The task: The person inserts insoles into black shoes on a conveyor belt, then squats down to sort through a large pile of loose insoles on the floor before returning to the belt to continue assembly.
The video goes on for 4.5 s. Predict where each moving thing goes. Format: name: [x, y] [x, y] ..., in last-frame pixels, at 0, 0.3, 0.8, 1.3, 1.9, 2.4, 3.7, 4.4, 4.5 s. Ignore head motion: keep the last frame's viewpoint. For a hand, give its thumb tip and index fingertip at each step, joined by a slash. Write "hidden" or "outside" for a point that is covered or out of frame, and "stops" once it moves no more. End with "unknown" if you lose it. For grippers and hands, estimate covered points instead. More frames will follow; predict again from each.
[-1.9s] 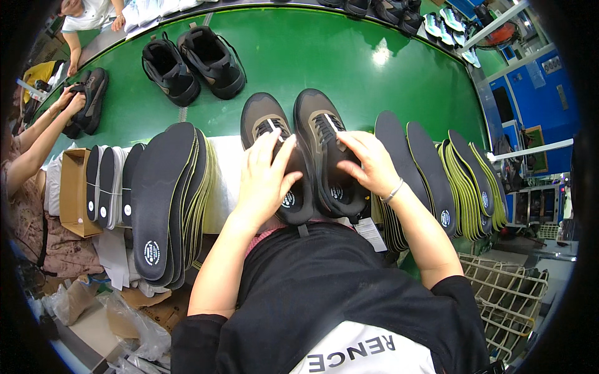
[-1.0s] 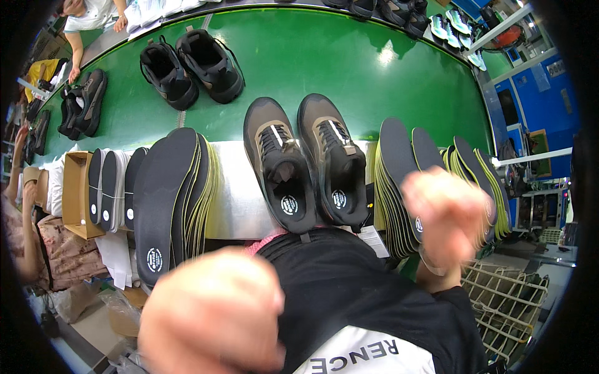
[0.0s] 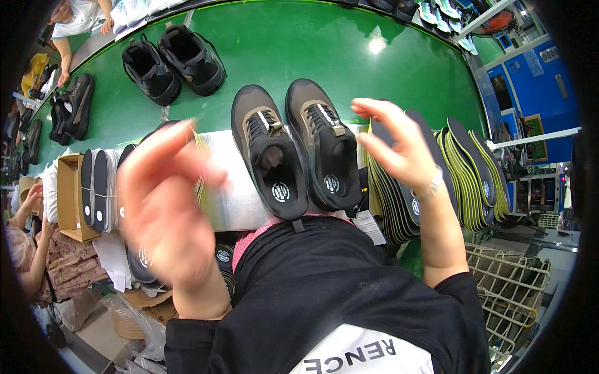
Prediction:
left hand: [187, 216]/[179, 137] [283, 156]/[282, 127] [276, 120]/[272, 116] [276, 115]/[275, 116] [277, 114]/[274, 115] [276, 113]/[278, 112] [316, 131]/[308, 122] [327, 147]/[325, 130] [328, 153]/[326, 137]
right hand: [366, 146]/[362, 107] [323, 141]/[324, 128] [317, 110]/[320, 114] [314, 107]/[320, 115] [316, 106]/[322, 115] [317, 107]/[322, 114] [316, 103]/[319, 112] [340, 139]/[337, 127] [344, 144]/[338, 132]

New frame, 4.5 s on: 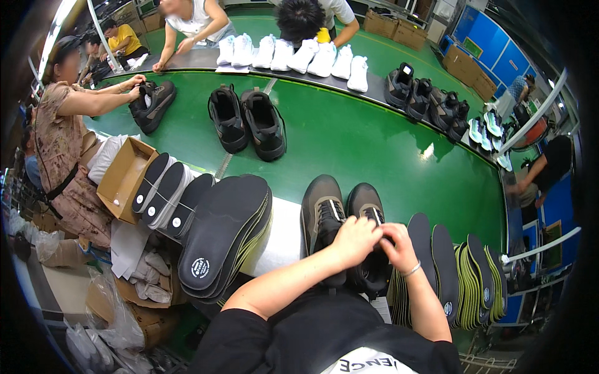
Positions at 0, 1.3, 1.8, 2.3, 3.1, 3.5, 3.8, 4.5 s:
black and brown shoe: [324, 223] [326, 176] [309, 147] [309, 147] [309, 147] [309, 147] [309, 147] hidden
black and brown shoe: [369, 236] [347, 203] [340, 157] [340, 157] [340, 157] [340, 157] [340, 157] hidden
left hand: [371, 245]/[374, 233] [332, 189]/[322, 172] [415, 153]/[419, 133] [470, 332]/[471, 324] [446, 361]/[446, 359] [438, 370]/[438, 369] outside unknown
right hand: [384, 241]/[383, 231] [365, 264]/[376, 247] [382, 271]/[379, 260] [476, 332]/[482, 314] unknown

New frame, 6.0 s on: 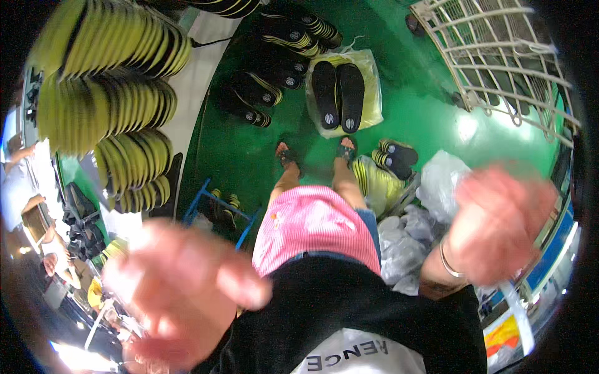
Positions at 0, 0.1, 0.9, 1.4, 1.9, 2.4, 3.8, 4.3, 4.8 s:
stack of black insoles: [242, 109] [242, 109] [234, 113] [237, 112] [240, 110] [242, 121] [295, 113] [293, 115] [240, 112]
left hand: outside/[148, 370] [185, 279]/[212, 185] [233, 106]/[218, 106] [235, 112]/[235, 118] [235, 109]/[240, 107] [235, 124]/[241, 120] [282, 120]/[293, 110] [285, 124]/[295, 115] [228, 119]/[238, 110]
right hand: [501, 225]/[486, 204] [490, 150]/[473, 130] [320, 141]/[316, 133] [320, 140]/[318, 132] [329, 144]/[327, 139] [326, 142]/[325, 138] [319, 91]/[317, 81] [311, 92]/[312, 81] [310, 95]/[309, 92]

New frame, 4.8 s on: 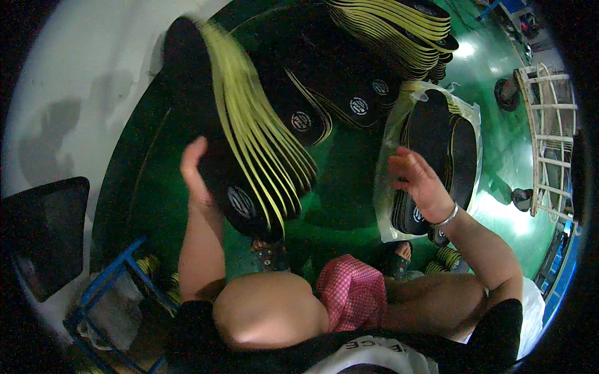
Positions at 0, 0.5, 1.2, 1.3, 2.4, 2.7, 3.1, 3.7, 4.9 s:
stack of black insoles: [236, 131] [234, 155] [237, 158] [235, 156] [236, 155] [205, 163] [197, 164] [224, 172] [215, 150]
stack of black insoles: [292, 103] [292, 103] [279, 101] [281, 100] [263, 122] [270, 131] [276, 144] [259, 130] [259, 130]
stack of black insoles: [335, 84] [335, 84] [335, 84] [335, 84] [335, 84] [335, 84] [335, 84] [335, 84] [317, 85]
left hand: [200, 136]/[232, 124] [214, 154]/[226, 151] [221, 162]/[231, 159] [219, 157]/[229, 155] [224, 157]/[239, 152] [200, 164]/[183, 159] [183, 169]/[189, 158] [208, 167]/[215, 165] [324, 87]/[331, 88]
right hand: [414, 152]/[399, 144] [302, 114]/[324, 99] [312, 120]/[326, 97] [309, 122]/[330, 98] [279, 141]/[295, 119] [282, 159]/[303, 116] [296, 163]/[296, 132] [315, 121]/[322, 105] [360, 94]/[366, 83]

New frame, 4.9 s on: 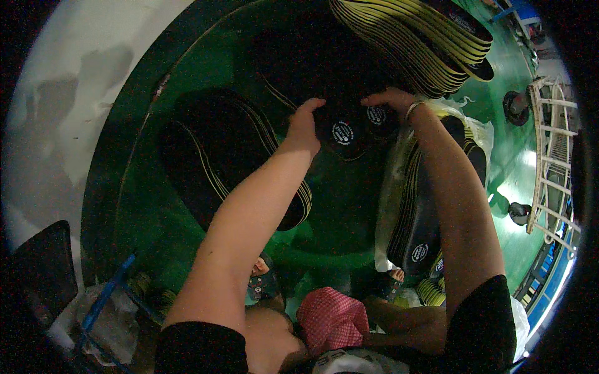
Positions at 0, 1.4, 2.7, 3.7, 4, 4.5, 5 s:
stack of black insoles: [311, 95] [376, 95] [562, 174] [271, 114] [290, 95] [297, 104] [297, 113]
stack of black insoles: [351, 79] [478, 197] [553, 198] [460, 136] [361, 75] [336, 73] [347, 74]
left hand: [318, 98]/[326, 99] [330, 210]/[345, 119] [532, 227]/[537, 157] [250, 89]/[284, 86] [289, 83]/[300, 87] [301, 106]/[283, 118] [296, 118]/[266, 125]
right hand: [361, 106]/[367, 91] [459, 273]/[462, 210] [514, 250]/[527, 207] [489, 194]/[477, 181] [390, 97]/[378, 85] [350, 97]/[348, 87] [386, 98]/[389, 83]

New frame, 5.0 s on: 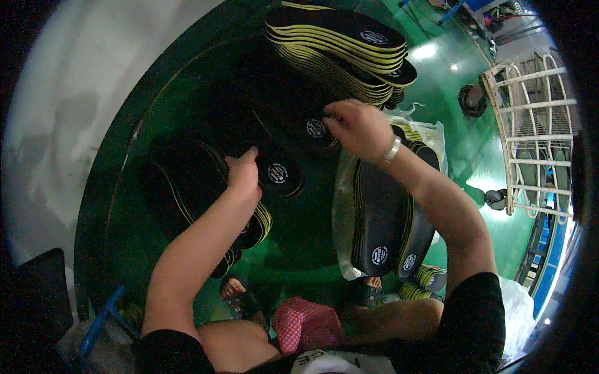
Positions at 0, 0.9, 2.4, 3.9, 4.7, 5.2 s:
stack of black insoles: [339, 37] [344, 40] [341, 32] [302, 108] [330, 114] [284, 118]
left hand: [254, 150]/[230, 158] [258, 147]/[246, 141] [125, 211]/[132, 214] [326, 201]/[330, 161] [349, 204]/[356, 163] [290, 171]/[294, 136]
right hand: [327, 121]/[331, 107] [386, 74]/[392, 40] [377, 70]/[384, 42] [349, 202]/[360, 160] [365, 206]/[381, 171] [356, 216]/[362, 169]

